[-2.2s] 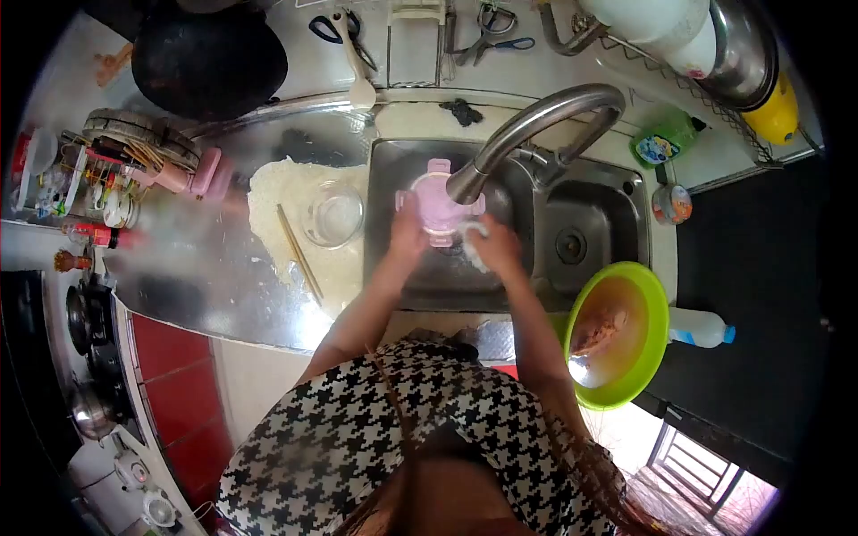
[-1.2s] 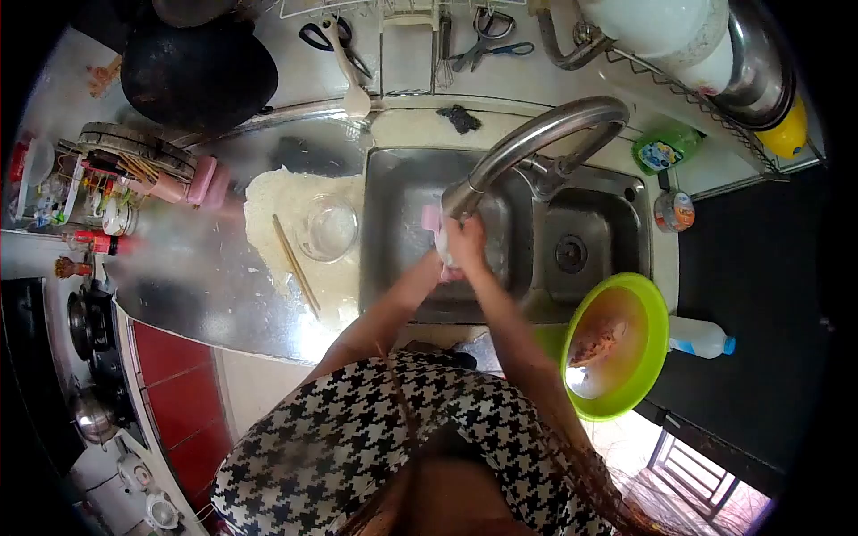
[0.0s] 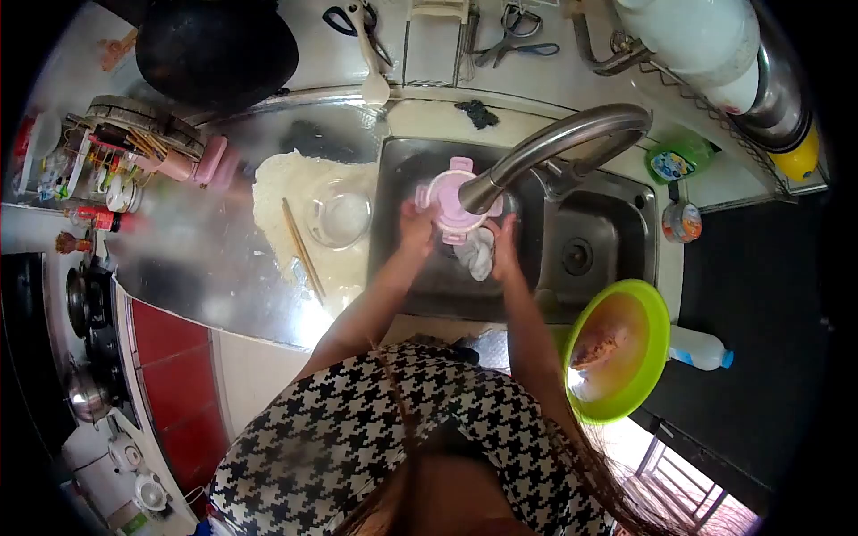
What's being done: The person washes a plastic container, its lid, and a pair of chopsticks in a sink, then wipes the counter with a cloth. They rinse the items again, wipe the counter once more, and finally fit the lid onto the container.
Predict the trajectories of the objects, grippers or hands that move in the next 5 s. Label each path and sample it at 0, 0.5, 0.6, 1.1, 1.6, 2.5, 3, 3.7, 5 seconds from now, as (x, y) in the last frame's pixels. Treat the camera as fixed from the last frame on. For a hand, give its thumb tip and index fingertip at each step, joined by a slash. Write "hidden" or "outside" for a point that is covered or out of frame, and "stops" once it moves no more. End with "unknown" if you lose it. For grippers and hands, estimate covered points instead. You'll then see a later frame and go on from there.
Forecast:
pink round lid: (456, 200) (445, 194) (448, 193) (496, 210) (513, 224) (502, 218) (499, 210) (502, 215) (482, 231)
clear round container: (339, 214) (339, 214) (339, 214) (427, 213) (446, 204) (460, 231) (462, 215) (459, 216) (439, 207)
white dishcloth: (476, 253) (464, 252) (465, 247) (489, 254) (501, 265) (490, 263) (494, 254) (492, 260) (489, 271)
left hand: (435, 202)/(422, 193) (342, 236)/(361, 249) (338, 231)/(353, 241) (410, 235)/(397, 200) (452, 213)/(457, 172) (440, 226)/(447, 227) (442, 221)/(457, 225) (441, 226)/(458, 227) (427, 210)/(451, 183)
right hand: (500, 214)/(475, 216) (461, 217)/(463, 208) (461, 212)/(465, 204) (493, 220)/(502, 218) (507, 236)/(514, 234) (496, 231)/(496, 227) (496, 217)/(495, 215) (496, 225)/(496, 225) (488, 239)/(489, 236)

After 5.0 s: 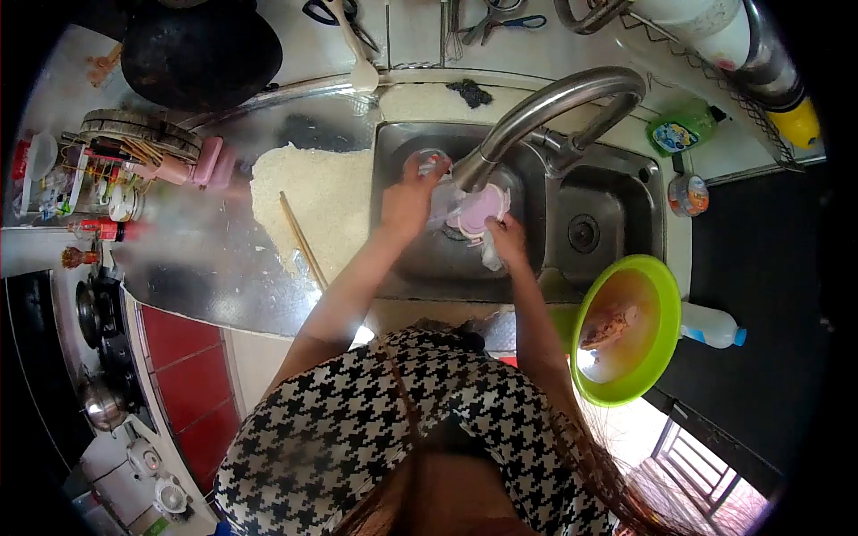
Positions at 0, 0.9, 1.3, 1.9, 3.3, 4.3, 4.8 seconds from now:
pink round lid: (480, 210) (439, 192) (448, 192) (508, 197) (419, 113) stops
clear round container: (432, 188) (401, 251) (406, 247) (446, 208) (454, 202) (461, 212) (458, 204)
white dishcloth: (491, 252) (468, 244) (486, 235) (512, 245) (462, 204) (463, 216) (464, 222)
left hand: (421, 192)/(444, 163) (382, 259)/(388, 244) (389, 261)/(387, 242) (423, 217)/(420, 197) (449, 208)/(447, 183) (444, 212)/(446, 184) (441, 204)/(440, 177)
right hand: (488, 219)/(490, 216) (466, 209)/(459, 201) (478, 211)/(483, 202) (520, 212)/(526, 214) (460, 199)/(467, 175) (478, 213)/(480, 203) (453, 185)/(452, 179)

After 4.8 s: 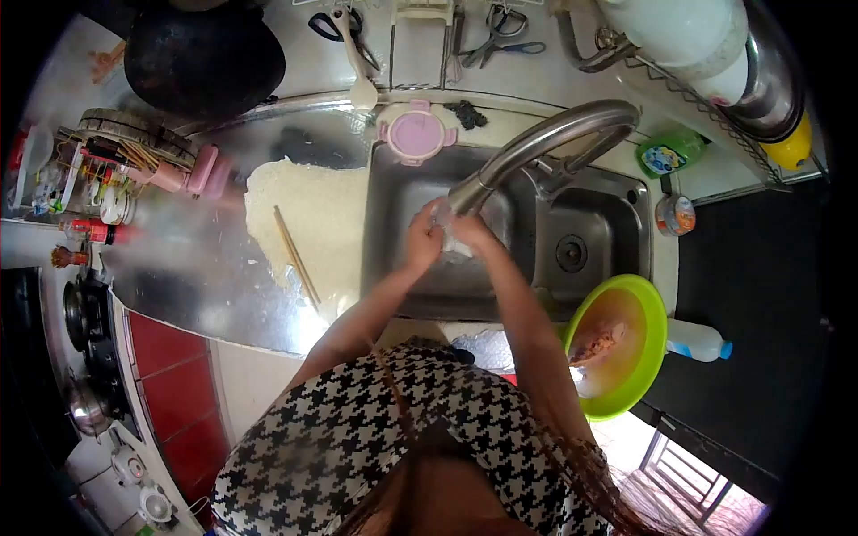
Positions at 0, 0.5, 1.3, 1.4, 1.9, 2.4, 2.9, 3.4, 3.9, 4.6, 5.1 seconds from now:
clear round container: (452, 225) (454, 243) (424, 212) (416, 206) (416, 203) (446, 219) (426, 211) (392, 188) (318, 164) (270, 231) (303, 220)
white dishcloth: (457, 243) (456, 235) (457, 228) (450, 226) (443, 241) hidden hidden hidden hidden (396, 218) (405, 225)
left hand: (435, 225)/(435, 198) (445, 236)/(448, 228) (423, 231)/(420, 220) (416, 223)/(408, 211) (421, 226)/(400, 215) (437, 230)/(427, 200) (398, 224)/(404, 188) (360, 212)/(368, 177) (285, 187)/(265, 187) (267, 253)/(245, 228) (297, 246)/(287, 222)
right hand: (448, 207)/(447, 200) (451, 258)/(456, 242) (471, 205)/(452, 201) (463, 205)/(447, 200) (446, 215)/(448, 207) (505, 160)/(510, 150) (517, 173)/(535, 154) (423, 301)/(429, 286) (422, 281)/(432, 280) (431, 208)/(392, 209) (402, 214)/(419, 218)

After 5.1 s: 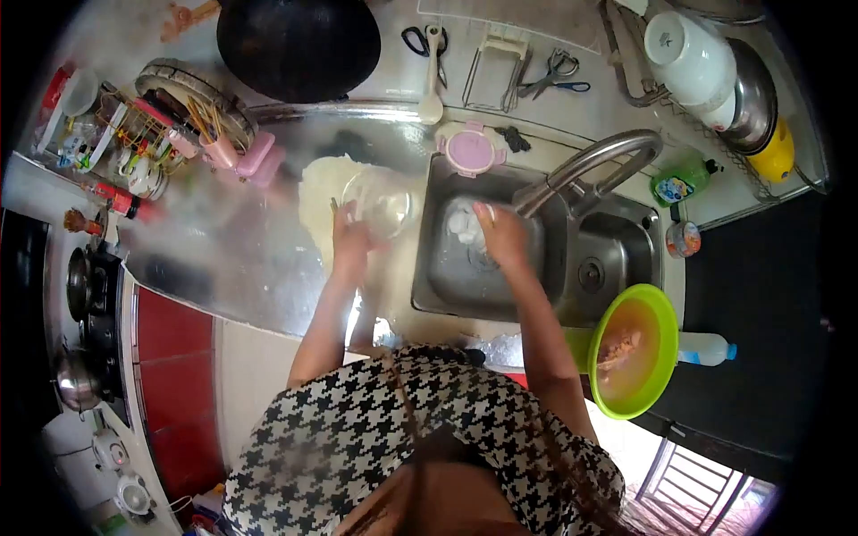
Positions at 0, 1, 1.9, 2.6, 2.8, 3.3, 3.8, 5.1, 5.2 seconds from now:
pink round lid: (471, 150) (471, 150) (471, 150) (471, 150) (471, 150) (470, 149) (459, 174) (527, 229) (528, 228)
white dishcloth: (465, 224) (471, 187) (505, 56) (499, 34) (498, 41) (506, 43) stops
left hand: (368, 228)/(358, 207) (458, 191)/(447, 179) outside (439, 29)/(448, 13) (436, 30)/(452, 8) (398, 193)/(393, 178) (447, 207)/(450, 209) (521, 225)/(522, 221) (523, 228)/(529, 218)
right hand: (475, 208)/(483, 216) (477, 181)/(487, 177) (586, 28)/(577, 26) (561, 47)/(558, 36) (564, 49)/(561, 41) (465, 175)/(466, 159) (470, 193)/(471, 183) (566, 175)/(577, 165) (567, 176)/(577, 164)

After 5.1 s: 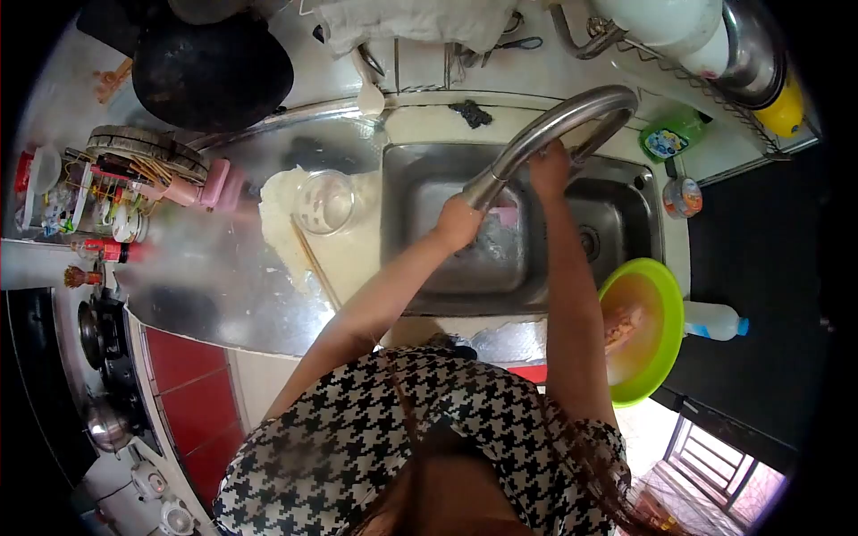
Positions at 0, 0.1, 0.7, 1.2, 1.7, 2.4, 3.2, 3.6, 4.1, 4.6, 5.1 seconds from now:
pink round lid: (499, 212) (499, 212) (470, 207) (460, 236) (433, 210) (309, 209) (320, 203) (325, 215) (356, 221) (403, 251) (386, 257)
clear round container: (323, 202) (323, 202) (323, 202) (323, 202) (323, 202) (315, 229) (322, 216) (342, 228) (375, 242) (404, 271) (393, 285)
left hand: (484, 214)/(485, 208) (483, 218)/(489, 206) (459, 196)/(456, 177) (436, 238)/(445, 226) (326, 251)/(320, 243) (285, 230)/(291, 224) (340, 247)/(285, 197) (343, 258)/(294, 206) (326, 267)/(333, 203) (376, 260)/(397, 248) (357, 271)/(394, 260)
right hand: (532, 147)/(544, 133) (533, 148)/(542, 133) (540, 133)/(546, 123) (470, 237)/(468, 193) (445, 238)/(440, 209) (332, 240)/(317, 190) (320, 177)/(328, 161) (337, 184)/(340, 171) (365, 263)/(399, 181) (404, 288)/(432, 250) (402, 314)/(437, 250)

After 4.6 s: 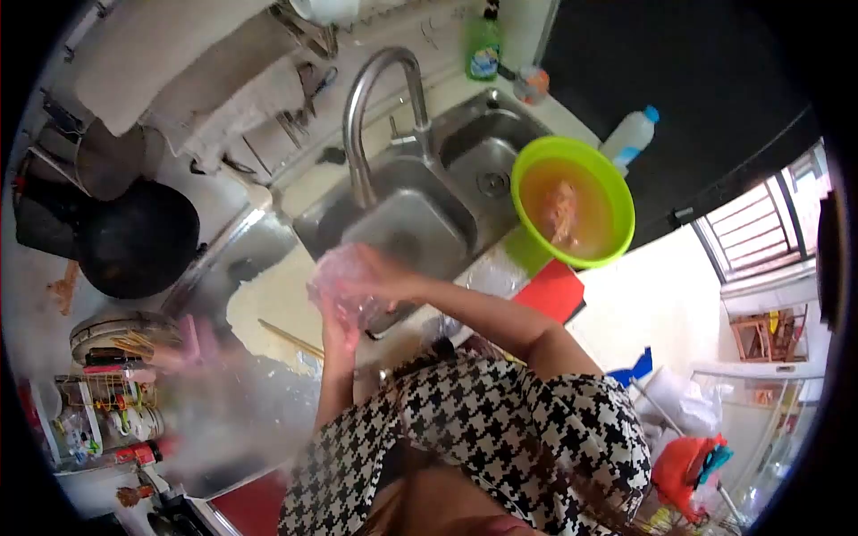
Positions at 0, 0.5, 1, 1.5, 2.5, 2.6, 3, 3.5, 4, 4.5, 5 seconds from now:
pink round lid: (338, 272) (326, 282) (333, 282) (335, 365) (307, 452) (306, 441) (314, 394) (312, 373) (315, 376) stops
clear round container: (351, 288) (348, 300) (365, 294) (369, 358) (340, 453) (337, 443) (345, 397) (342, 376) (345, 378) stops
pair of wooden chopsticks: (291, 338) (291, 338) (291, 338) (291, 338) (325, 287) (359, 237) (356, 221) (353, 201) (357, 180) (354, 204) (387, 243)
metal faucet lever: (397, 133) (397, 133) (397, 133) (397, 133) (397, 133) (397, 133) (393, 138) (391, 150) stops
left hand: (326, 294)/(337, 278) (312, 303)/(337, 283) (327, 311)/(349, 282) (352, 388)/(354, 361) (322, 482)/(304, 446) (323, 479)/(307, 438) (328, 439)/(316, 397) (326, 414)/(312, 379) (327, 417)/(317, 384) (331, 420)/(317, 384) (332, 427)/(319, 392)
right hand: (348, 288)/(357, 258) (360, 307)/(356, 251) (394, 318)/(334, 249) (391, 370)/(316, 334) (341, 284)/(338, 276) (367, 237)/(366, 227) (373, 148)/(371, 137) (341, 201)/(345, 213) (352, 169)/(353, 177) (353, 199)/(351, 209) (377, 239)/(378, 251)

